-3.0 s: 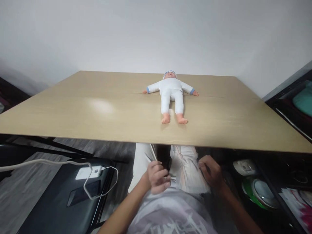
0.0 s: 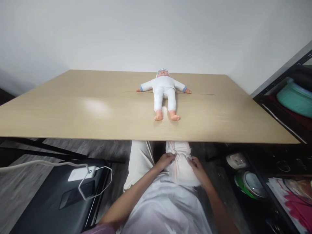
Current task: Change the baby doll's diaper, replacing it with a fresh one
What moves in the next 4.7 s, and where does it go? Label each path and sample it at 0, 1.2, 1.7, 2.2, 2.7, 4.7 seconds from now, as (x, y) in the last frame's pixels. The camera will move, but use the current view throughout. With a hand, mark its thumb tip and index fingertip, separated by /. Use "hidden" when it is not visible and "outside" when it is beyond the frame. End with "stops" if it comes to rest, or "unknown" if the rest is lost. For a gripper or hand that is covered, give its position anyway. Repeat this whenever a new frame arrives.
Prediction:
baby doll in white outfit: (164, 87) (164, 87) (164, 87) (164, 87) (164, 87) (156, 76)
white diaper with orange print: (181, 161) (170, 153) (168, 149) (168, 133) (169, 135) (161, 105)
left hand: (178, 153)/(173, 161) (165, 151)/(160, 149) (162, 155)/(157, 152) (154, 135)/(158, 132) (158, 110)/(173, 108) (166, 82)/(171, 74)
right hand: (188, 158)/(188, 160) (177, 151)/(178, 151) (164, 139)/(161, 128) (161, 138)/(159, 125) (162, 138)/(159, 125) (166, 97)/(165, 95)

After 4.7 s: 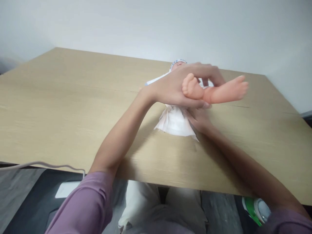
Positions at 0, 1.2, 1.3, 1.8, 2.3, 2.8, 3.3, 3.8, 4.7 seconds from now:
baby doll in white outfit: (179, 81) (180, 92) (180, 93) (180, 93) (184, 110) stops
white diaper with orange print: (176, 120) (177, 120) (177, 120) (177, 120) (176, 122) (180, 115) (179, 94) (179, 107) (181, 115)
left hand: (207, 107)/(222, 92) (151, 124)/(165, 122) (151, 124)/(164, 123) (154, 122)/(165, 124) (165, 135)/(168, 122) (167, 112)/(165, 113) (174, 75)/(167, 81) unknown
right hand: (185, 110)/(183, 104) (201, 124)/(193, 124) (201, 125)/(193, 124) (202, 125)/(191, 126) (182, 139)/(183, 122) (198, 119)/(191, 120) (191, 81)/(189, 84) (191, 93)/(190, 96) (201, 121)/(208, 121)

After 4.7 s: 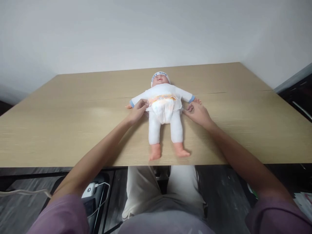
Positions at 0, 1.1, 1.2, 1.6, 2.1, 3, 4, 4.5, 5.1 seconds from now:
white diaper with orange print: (163, 109) (166, 110) (165, 111) (165, 111) (164, 110) (162, 111) (163, 110) (164, 111) (157, 108)
left hand: (150, 105)/(148, 105) (178, 106)/(175, 96) (178, 106)/(175, 92) (175, 105)/(174, 88) (175, 102)/(171, 84) (140, 110)/(139, 117) (150, 89)/(151, 100) (154, 99)/(152, 100) (165, 126)/(163, 130)
right hand: (183, 111)/(189, 110) (180, 93)/(187, 99) (175, 92)/(183, 97) (171, 92)/(174, 98) (176, 104)/(169, 97) (151, 105)/(157, 102) (154, 100)/(158, 103) (159, 100)/(163, 100) (160, 116)/(163, 111)

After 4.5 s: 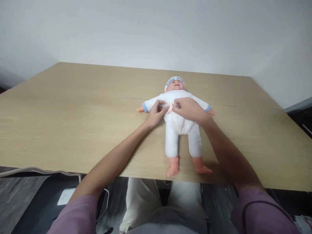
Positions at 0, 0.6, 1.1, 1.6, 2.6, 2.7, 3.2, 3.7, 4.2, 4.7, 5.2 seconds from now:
white diaper with orange print: (181, 120) (178, 118) (177, 115) stops
left hand: (170, 106)/(166, 105) (183, 137)/(177, 140) (172, 130)/(168, 128) (172, 130)/(167, 124) (175, 126)/(168, 129) (176, 126)/(167, 128) (176, 127)/(165, 128) (173, 125)/(169, 125) (173, 126)/(170, 126) (172, 126)/(168, 126) (172, 124)/(160, 123)
right hand: (176, 107)/(182, 109) (182, 127)/(184, 122) (184, 132)/(183, 131) (180, 133)/(182, 131) (180, 133)/(181, 128) (180, 132)/(181, 127) (183, 128)/(183, 126) (182, 132)/(182, 127) (181, 135)/(182, 129) (181, 132)/(183, 128) (184, 128)/(192, 124)

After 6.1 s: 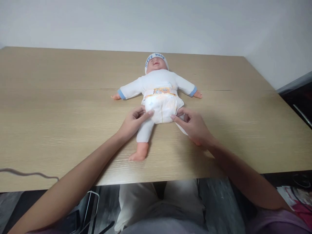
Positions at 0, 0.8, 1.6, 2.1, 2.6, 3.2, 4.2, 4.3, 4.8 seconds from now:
baby doll in white outfit: (161, 96) (161, 96) (161, 94) (164, 102) outside outside outside stops
white diaper with orange print: (162, 106) (162, 106) (164, 109) (164, 109) (164, 109) (164, 109) outside stops
left hand: (154, 112)/(151, 116) (153, 112)/(151, 115) (139, 94)/(133, 82) (141, 102)/(134, 94) outside/(137, 230) outside outside outside outside
right hand: (170, 116)/(176, 119) (174, 117)/(175, 116) (178, 89)/(181, 80) (179, 94)/(181, 89) (184, 174)/(172, 165) (179, 192)/(167, 183) (192, 230)/(186, 215) (191, 229)/(187, 215) (191, 221)/(190, 220)

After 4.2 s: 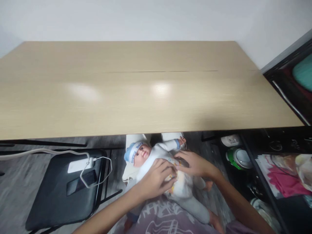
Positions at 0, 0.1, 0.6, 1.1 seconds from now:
left hand: (176, 180)/(175, 178) (176, 180)/(174, 178) (172, 182)/(172, 181) (165, 202)/(164, 199)
right hand: (176, 168)/(174, 161) (176, 167)/(174, 161) (176, 163)/(177, 164) (183, 151)/(182, 151)

